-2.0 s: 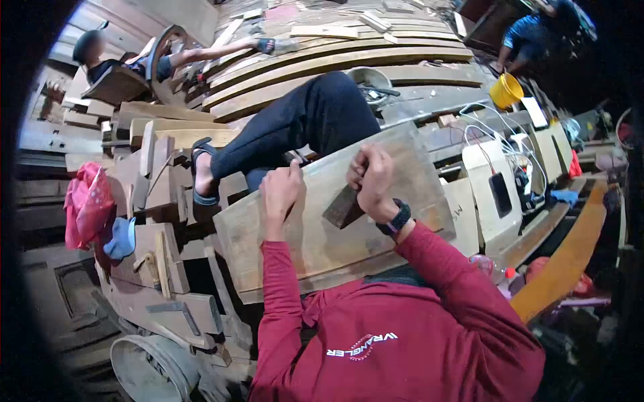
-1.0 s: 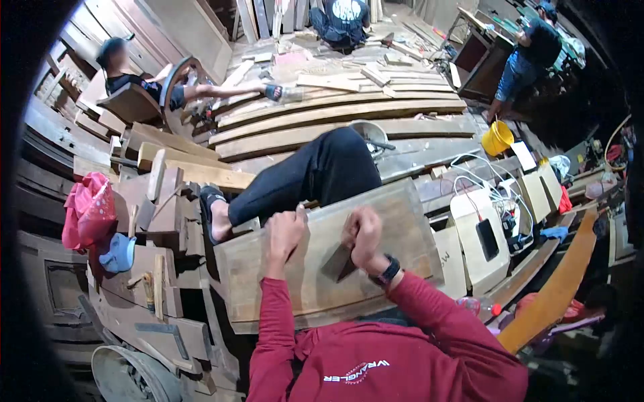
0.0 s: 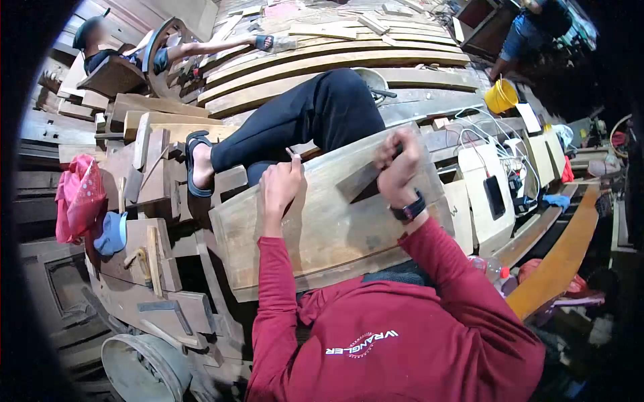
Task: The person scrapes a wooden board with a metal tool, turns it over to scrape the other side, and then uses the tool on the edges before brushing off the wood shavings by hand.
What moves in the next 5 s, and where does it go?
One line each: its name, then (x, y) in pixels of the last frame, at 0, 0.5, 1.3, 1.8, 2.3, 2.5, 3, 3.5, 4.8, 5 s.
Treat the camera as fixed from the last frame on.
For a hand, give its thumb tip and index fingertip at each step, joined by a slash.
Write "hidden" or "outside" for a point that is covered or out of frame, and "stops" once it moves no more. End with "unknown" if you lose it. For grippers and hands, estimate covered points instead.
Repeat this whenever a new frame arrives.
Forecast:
flat metal scraper blade: (359, 181) (333, 198) (357, 184) (364, 185) (352, 203) (363, 192) (355, 185) (345, 206) (347, 195) (358, 182)
right hand: (400, 132)/(397, 143) (366, 152)/(363, 158) (398, 132)/(394, 147) (404, 130)/(400, 144) (385, 142)/(385, 157) (404, 136)/(400, 152) (395, 134)/(390, 148) (365, 147)/(366, 160) (382, 138)/(376, 155) (392, 127)/(389, 145)

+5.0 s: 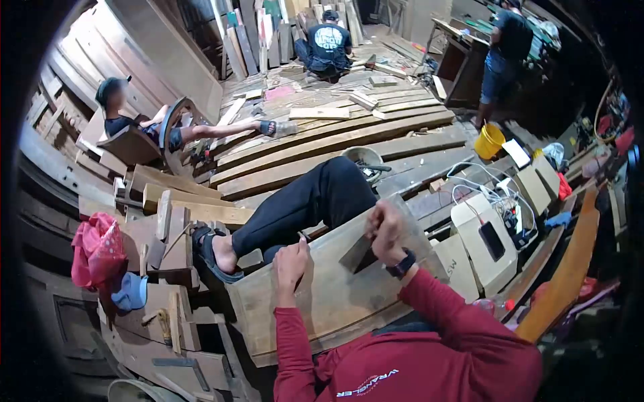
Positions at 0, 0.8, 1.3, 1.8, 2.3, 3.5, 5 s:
flat metal scraper blade: (356, 252) (356, 252) (342, 273) (359, 242) (338, 273) (348, 256) (355, 252)
right hand: (379, 204)/(378, 218) (377, 210)/(375, 224) (356, 227)/(356, 238) (392, 199)/(387, 214) (359, 225)/(359, 240) (369, 209)/(369, 224) (373, 205)/(373, 219)

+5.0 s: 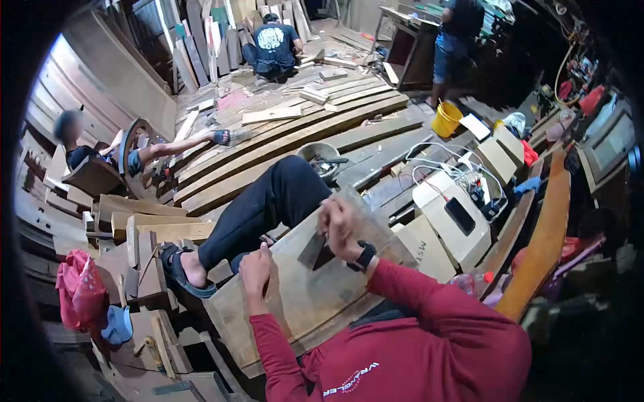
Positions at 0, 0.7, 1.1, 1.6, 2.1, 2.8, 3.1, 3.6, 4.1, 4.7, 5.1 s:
flat metal scraper blade: (313, 249) (304, 270) (306, 267) (314, 250) (303, 271) (304, 269) (315, 250) (297, 265) (309, 247) (300, 246) (296, 245)
right hand: (324, 200)/(326, 214) (306, 220)/(309, 234) (309, 216)/(313, 230) (323, 208)/(322, 220) (307, 222)/(309, 235) (313, 221)/(314, 233) (331, 204)/(330, 217) (312, 220)/(314, 231) (330, 201)/(328, 211) (327, 204)/(325, 211) (318, 210)/(318, 212)

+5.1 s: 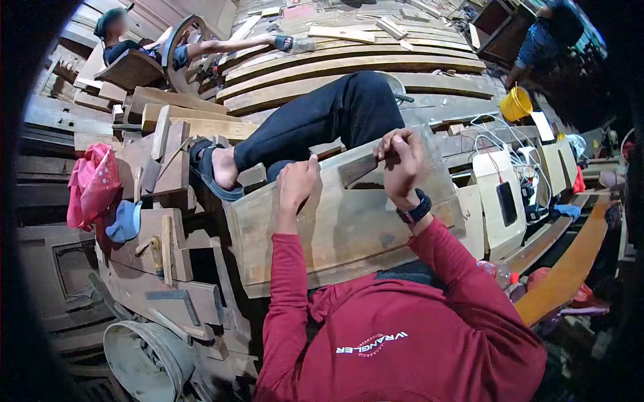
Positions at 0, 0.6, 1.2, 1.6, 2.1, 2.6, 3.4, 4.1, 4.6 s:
flat metal scraper blade: (359, 168) (369, 158) (361, 168) (360, 170) (354, 179) (353, 187) (355, 186) (346, 195) (385, 175)
wide wooden board: (342, 213) (342, 213) (341, 212) (340, 212) (344, 212) (354, 215) (363, 223) (352, 220) (355, 219)
right hand: (396, 137)/(395, 139) (401, 140)/(408, 130) (392, 144)/(395, 134) (391, 145)/(392, 142) (382, 151)/(380, 153) (376, 163)/(372, 164) (381, 156)/(378, 159) (369, 162)/(367, 165) (412, 148)/(413, 144)

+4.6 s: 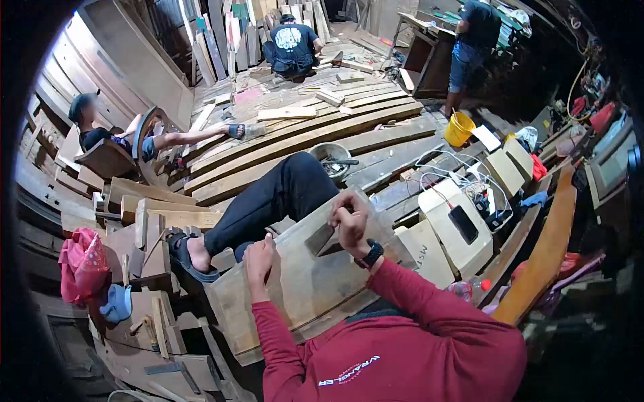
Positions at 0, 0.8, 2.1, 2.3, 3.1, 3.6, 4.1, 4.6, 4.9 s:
flat metal scraper blade: (321, 237) (315, 239) (326, 232) (336, 229) (330, 236) (335, 232) (315, 248) (325, 232) (319, 229)
wide wooden board: (309, 277) (300, 276) (288, 267) (295, 268) (300, 274) stops
left hand: (268, 235)/(268, 245) (269, 234)/(268, 246) (225, 256)/(225, 261) (252, 229)/(252, 234) (264, 234)/(263, 248) stops
right hand: (339, 210)/(337, 207) (334, 210)/(333, 208) (336, 213)/(331, 215) (350, 196)/(347, 203) (356, 184)/(356, 200) (363, 180)/(364, 197) (337, 195)/(339, 211) (344, 178)/(343, 194) (339, 181)/(341, 198)

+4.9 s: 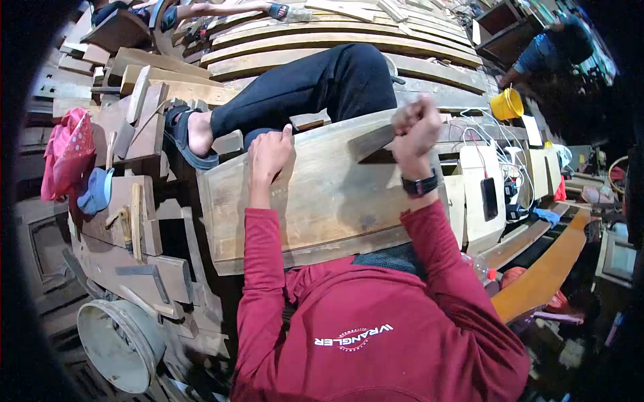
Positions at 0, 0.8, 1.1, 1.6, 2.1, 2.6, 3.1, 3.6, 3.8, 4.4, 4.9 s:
flat metal scraper blade: (371, 142) (375, 139) (362, 145) (385, 133) (352, 137) (367, 130) (367, 127) (352, 133) (368, 130) (365, 132) (353, 136)
right hand: (419, 95)/(415, 115) (433, 97)/(424, 114) (418, 100)/(411, 117) (447, 102)/(435, 114) (413, 100)/(401, 116) (416, 100)/(416, 106) (406, 103)/(411, 99) (393, 112)/(398, 107) (412, 108)/(417, 107) (416, 100)/(412, 108) (404, 105)/(401, 101)

